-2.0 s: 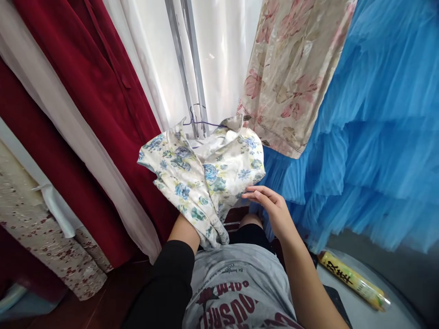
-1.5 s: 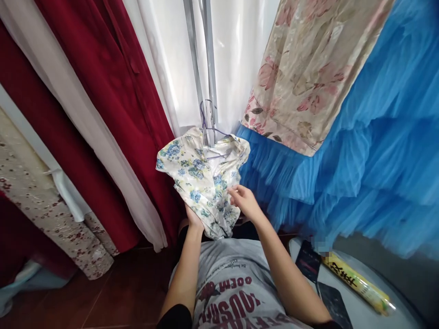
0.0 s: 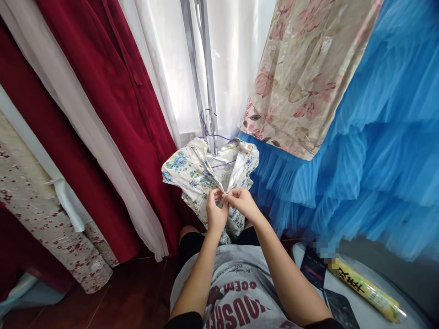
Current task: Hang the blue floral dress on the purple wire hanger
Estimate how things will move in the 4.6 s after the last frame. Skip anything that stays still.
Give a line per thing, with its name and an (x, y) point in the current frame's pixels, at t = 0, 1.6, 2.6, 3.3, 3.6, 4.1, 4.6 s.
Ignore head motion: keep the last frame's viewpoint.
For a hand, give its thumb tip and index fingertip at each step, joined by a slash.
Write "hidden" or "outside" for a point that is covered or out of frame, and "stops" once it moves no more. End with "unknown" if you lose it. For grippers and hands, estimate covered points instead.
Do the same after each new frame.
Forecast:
blue floral dress: (211, 181) (215, 182) (232, 214) (249, 229) (246, 210) (234, 187) (216, 185)
right hand: (222, 194)/(229, 203) (209, 177)/(214, 182) (235, 203)/(232, 194) (258, 226)/(259, 228) (268, 184)/(264, 183) (242, 137)/(245, 138) (223, 143)/(225, 141)

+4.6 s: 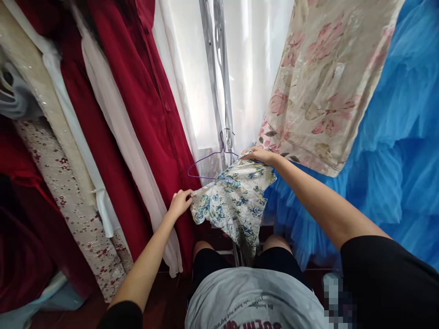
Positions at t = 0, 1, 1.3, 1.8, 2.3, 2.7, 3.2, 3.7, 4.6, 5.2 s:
blue floral dress: (235, 199) (238, 198) (231, 205) (190, 220) (247, 196) (232, 198) (233, 199) (233, 198) (240, 194) (234, 194)
purple wire hanger: (223, 163) (231, 155) (215, 164) (187, 183) (257, 156) (232, 162) (239, 163) stops
left hand: (193, 196)/(193, 195) (213, 157)/(210, 160) (203, 153)/(199, 163) (208, 143)/(217, 154) (191, 176)/(210, 175) (215, 207)/(210, 201) (231, 231)/(227, 225) (230, 230)/(226, 224) (247, 214)/(246, 214) (248, 200)/(247, 201)
right hand: (241, 159)/(243, 157) (260, 148)/(263, 151) (231, 162)/(227, 163) (230, 173)/(227, 171) (287, 166)/(281, 166) (269, 162)/(271, 165) (247, 207)/(246, 222) (245, 208)/(248, 214) (244, 209)/(249, 213) (238, 154)/(239, 157)

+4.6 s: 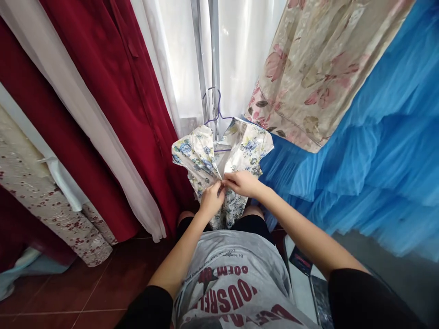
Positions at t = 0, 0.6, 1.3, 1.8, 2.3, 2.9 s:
blue floral dress: (221, 169) (215, 168) (222, 167) (235, 172) (241, 183) (223, 191)
left hand: (226, 189)/(226, 188) (228, 175)/(228, 176) (171, 120)/(177, 125) (202, 159)/(205, 164) (245, 156)/(245, 151) (194, 184)/(189, 184)
right hand: (224, 183)/(229, 188) (221, 124)/(222, 127) (221, 152)/(225, 154) (246, 166)/(249, 169) (240, 159)/(228, 173) (240, 164)/(233, 157)

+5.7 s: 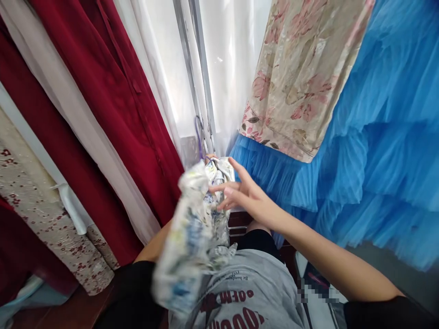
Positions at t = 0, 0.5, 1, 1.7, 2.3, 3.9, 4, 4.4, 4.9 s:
blue floral dress: hidden hidden (205, 190) (211, 191) (208, 190) (229, 203) (234, 211) (225, 225) (244, 220)
right hand: (226, 196)/(229, 161) (226, 260)/(210, 222) (219, 204)/(220, 199) (227, 204)/(222, 199) (211, 157)/(203, 154) (241, 202)/(238, 193) (242, 206)/(240, 196) (223, 205)/(223, 209) (256, 195)/(254, 198)

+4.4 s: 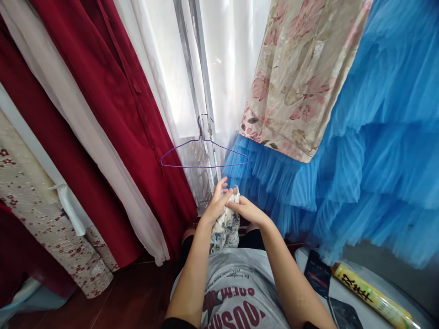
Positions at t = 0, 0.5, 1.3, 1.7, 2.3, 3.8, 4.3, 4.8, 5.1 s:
blue floral dress: (226, 224) (244, 219) (213, 181) (204, 175) (203, 178) hidden hidden (217, 192) (215, 188)
purple wire hanger: (204, 154) (204, 154) (204, 154) (204, 154) (202, 148) hidden hidden (212, 146) (212, 146)
left hand: (232, 190)/(229, 179) (234, 219)/(227, 221) (181, 184)/(182, 186) (163, 160)/(168, 158) (171, 148)/(174, 155) unknown
right hand: (223, 204)/(223, 208) (256, 194)/(254, 197) (223, 146)/(225, 145) (220, 145)/(221, 147) (231, 149)/(240, 152) (219, 214)/(215, 222) (249, 225)/(244, 234) (243, 227)/(241, 234) (218, 198)/(222, 206)

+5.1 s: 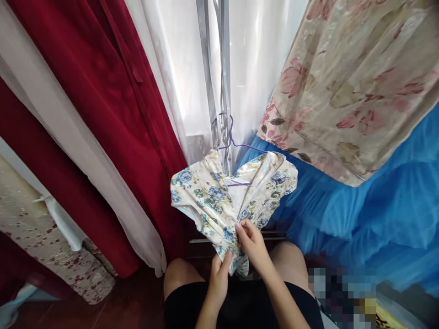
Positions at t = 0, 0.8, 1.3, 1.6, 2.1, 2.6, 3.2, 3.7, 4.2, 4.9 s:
blue floral dress: (230, 206) (241, 203) (231, 201) (235, 196) (235, 186) (235, 200) (252, 217) (240, 246) (250, 238) (222, 203)
left hand: (230, 251)/(232, 243) (246, 240)/(247, 244) (247, 244)/(249, 249) (230, 180)/(232, 170) (218, 155)/(218, 156) (183, 192)/(184, 195) (228, 206)/(229, 207) (234, 244)/(241, 239) (194, 229)/(191, 227) (176, 178)/(181, 171)
right hand: (236, 224)/(239, 232) (250, 228)/(254, 240) (243, 152)/(246, 160) (242, 164)/(241, 170) (232, 176)/(236, 184) (245, 207)/(245, 215) (263, 215)/(266, 211) (240, 260)/(233, 247) unknown

